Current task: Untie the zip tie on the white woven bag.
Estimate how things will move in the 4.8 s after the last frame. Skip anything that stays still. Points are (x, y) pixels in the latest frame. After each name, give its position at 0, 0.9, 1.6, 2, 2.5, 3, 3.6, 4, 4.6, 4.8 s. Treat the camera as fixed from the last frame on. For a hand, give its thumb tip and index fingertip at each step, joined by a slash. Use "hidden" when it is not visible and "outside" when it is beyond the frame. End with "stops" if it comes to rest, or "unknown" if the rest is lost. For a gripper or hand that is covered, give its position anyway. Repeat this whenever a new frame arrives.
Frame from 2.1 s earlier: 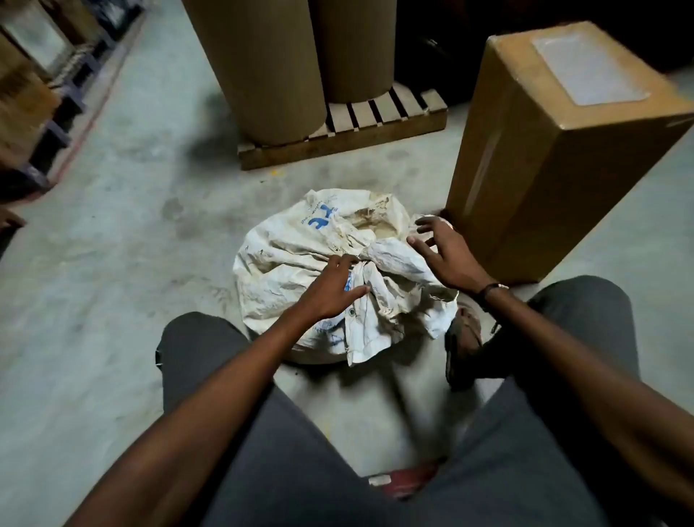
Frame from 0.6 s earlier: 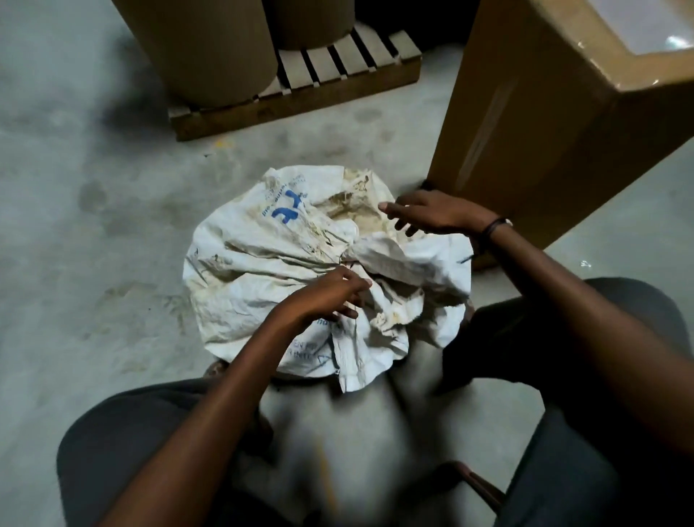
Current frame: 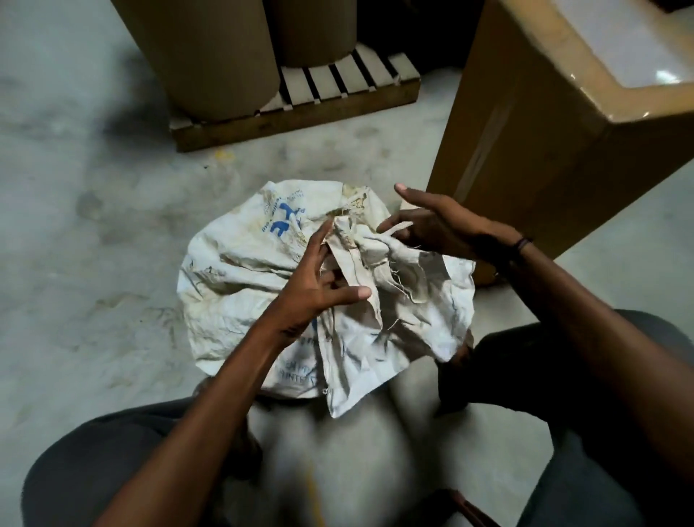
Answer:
white woven bag: (325, 293) (305, 274) (295, 273) (294, 268) (295, 271) (295, 271) (305, 272) (313, 279) stops
left hand: (365, 297)/(340, 225) (260, 196)/(257, 193) (292, 188)/(228, 141) (259, 158)/(264, 160) (273, 224)/(216, 150) (213, 176)/(169, 185) (257, 189)/(266, 171) (302, 242)/(314, 204) (325, 228)/(289, 191) (315, 227)/(281, 190)
right hand: (395, 187)/(382, 237) (438, 111)/(416, 140) (300, 135)/(297, 129) (275, 152)/(294, 119) (259, 97)/(275, 91) (276, 116)/(299, 101) (298, 188)/(289, 167) (319, 177)/(328, 164) (318, 221)/(312, 202) (309, 220)/(305, 199)

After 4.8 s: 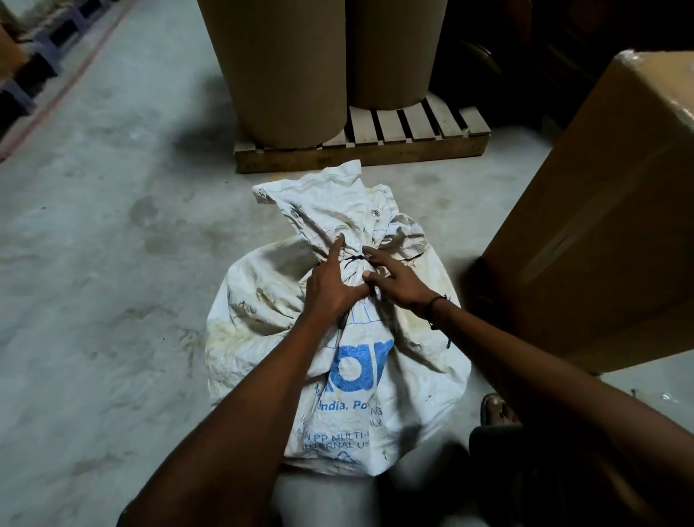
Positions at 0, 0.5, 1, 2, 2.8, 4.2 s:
white woven bag: (349, 328) (334, 341) (325, 319) (332, 289) (332, 284) (339, 278)
black zip tie: (356, 258) (356, 258) (325, 262) (339, 251) (337, 249) (343, 247)
left hand: (372, 284)/(341, 237) (352, 311)/(319, 237) (320, 280)/(305, 275) (330, 258)/(322, 257) (332, 256)/(329, 257) (329, 257)/(336, 247)
right hand: (367, 275)/(365, 250) (347, 290)/(349, 253) (338, 276)/(337, 259) (348, 257)/(349, 239) (351, 239)/(343, 237) (351, 231)/(359, 224)

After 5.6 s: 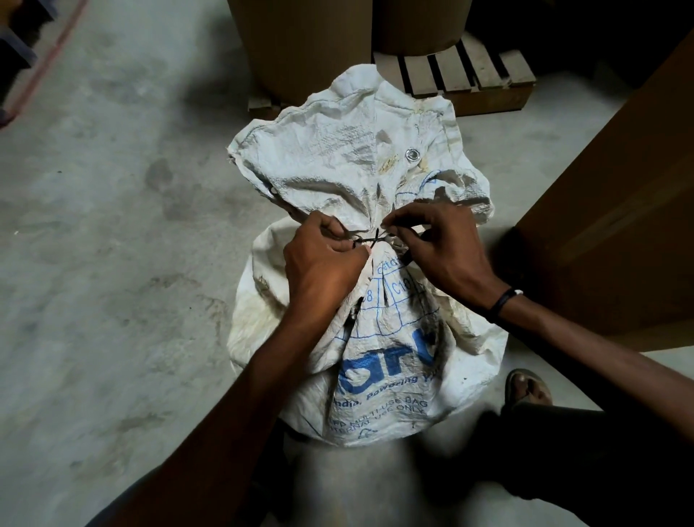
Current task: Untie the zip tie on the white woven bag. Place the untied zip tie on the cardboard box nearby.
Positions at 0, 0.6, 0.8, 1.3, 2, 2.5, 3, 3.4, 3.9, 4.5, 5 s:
white woven bag: (369, 272) (370, 274) (370, 275) (371, 269) (371, 274) (373, 276) (370, 275) (372, 271) (370, 276) (370, 312) (370, 312)
black zip tie: (373, 239) (371, 237) (372, 236) (368, 233) (371, 240) (375, 238) (382, 241) (381, 231) (355, 236) (356, 238) (406, 304)
left hand: (362, 248)/(344, 237) (343, 234)/(350, 244) (349, 230)/(353, 232) (359, 230)/(364, 235) (362, 232)/(365, 235) (373, 251)/(363, 232) (371, 247)/(372, 237) (366, 241)/(366, 228) (333, 234)/(338, 230) (336, 275)/(343, 268) (358, 365)/(367, 360)
right hand: (396, 226)/(388, 225) (403, 224)/(393, 223) (393, 227)/(394, 225) (380, 241)/(378, 235) (388, 244)/(385, 242) (400, 238)/(396, 247) (391, 240)/(396, 252) (398, 230)/(401, 237) (433, 228)/(415, 233) (393, 307)/(380, 255) (503, 421)/(507, 428)

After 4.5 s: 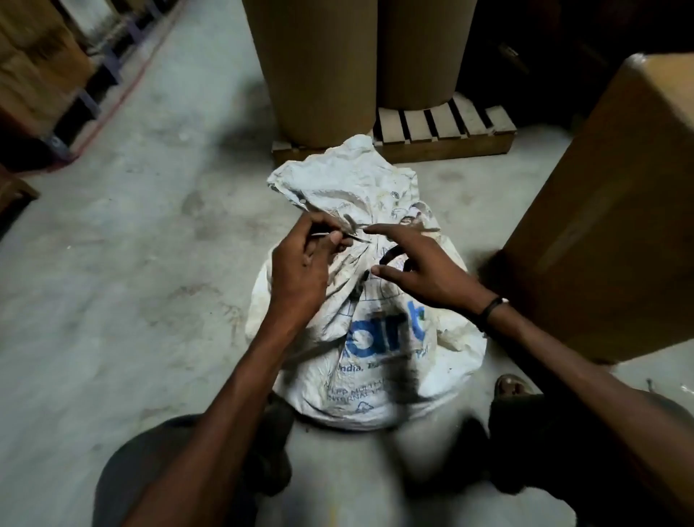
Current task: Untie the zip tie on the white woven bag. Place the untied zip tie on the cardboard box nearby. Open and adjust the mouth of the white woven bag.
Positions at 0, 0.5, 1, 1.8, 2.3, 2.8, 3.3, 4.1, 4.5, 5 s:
white woven bag: (363, 293) (363, 293) (363, 293) (363, 293) (363, 293) (363, 293) (363, 293) (367, 296) (368, 299) (367, 322)
black zip tie: (354, 237) (394, 292) (622, 191) outside outside outside stops
left hand: (332, 235)/(337, 231) (346, 298)/(351, 292) (603, 235)/(607, 226) outside outside (691, 178)/outside (359, 311)/(350, 290) (372, 215)/(356, 207) (366, 239)/(357, 230) (376, 295)/(324, 257)
right hand: (374, 269)/(365, 232) (446, 337)/(451, 344) outside outside outside outside (464, 316)/(464, 297) (420, 200)/(426, 196) (415, 189)/(432, 184) (431, 254)/(466, 244)

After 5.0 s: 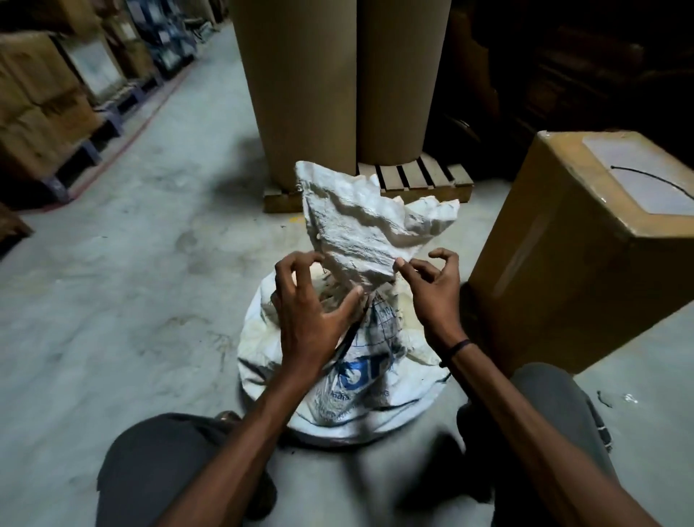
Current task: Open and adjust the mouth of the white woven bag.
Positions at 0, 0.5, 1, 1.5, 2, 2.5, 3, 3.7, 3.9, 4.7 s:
white woven bag: (352, 321) (347, 337) (347, 338) (350, 336) (344, 335) (355, 330) (368, 327) (372, 313) (379, 312) (368, 325)
left hand: (359, 289)/(321, 261) (346, 293)/(352, 269) (385, 376)/(380, 366) (319, 313)/(341, 267) (313, 316)/(319, 299) (272, 337)/(282, 336) (359, 352)/(310, 291) (357, 318)/(315, 296) (372, 319)/(326, 276) (340, 359)/(338, 288)
right hand: (399, 263)/(425, 256) (419, 298)/(461, 291) (386, 288)/(422, 225) (433, 327)/(406, 277) (381, 314)/(361, 289) (399, 316)/(401, 313) (410, 331)/(413, 328) (377, 325)/(374, 296) (388, 342)/(383, 294) (384, 324)/(384, 321)

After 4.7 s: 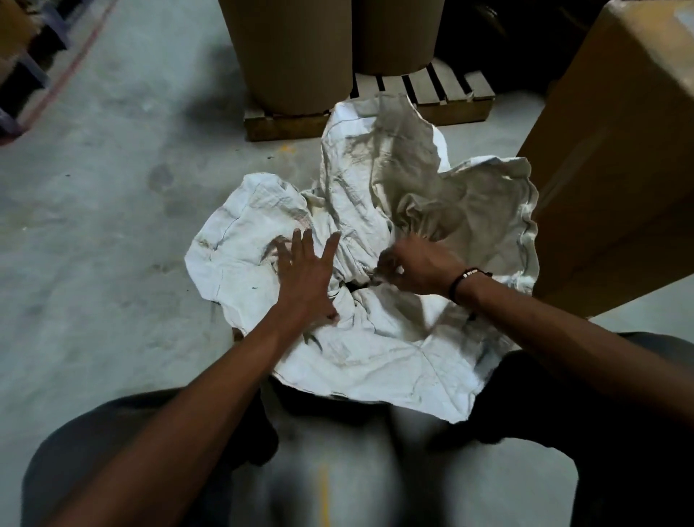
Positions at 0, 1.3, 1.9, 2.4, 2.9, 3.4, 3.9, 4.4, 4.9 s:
white woven bag: (369, 277) (352, 257) (354, 275) (352, 269) (349, 281) (346, 317) (347, 287) (352, 301) (360, 307)
left hand: (337, 316)/(332, 232) (310, 315)/(322, 284) (347, 309)/(360, 242) (344, 308)/(348, 231) (321, 301)/(331, 262) (310, 226)/(333, 238) (313, 170)/(301, 118) (295, 176)/(300, 173) (312, 182)/(302, 185)
right hand: (389, 275)/(388, 271) (429, 296)/(406, 233) (395, 293)/(388, 284) (371, 265)/(367, 238) (373, 254)/(371, 227) (430, 286)/(432, 284) (388, 182)/(383, 134) (375, 201)/(379, 167) (386, 154)/(387, 185)

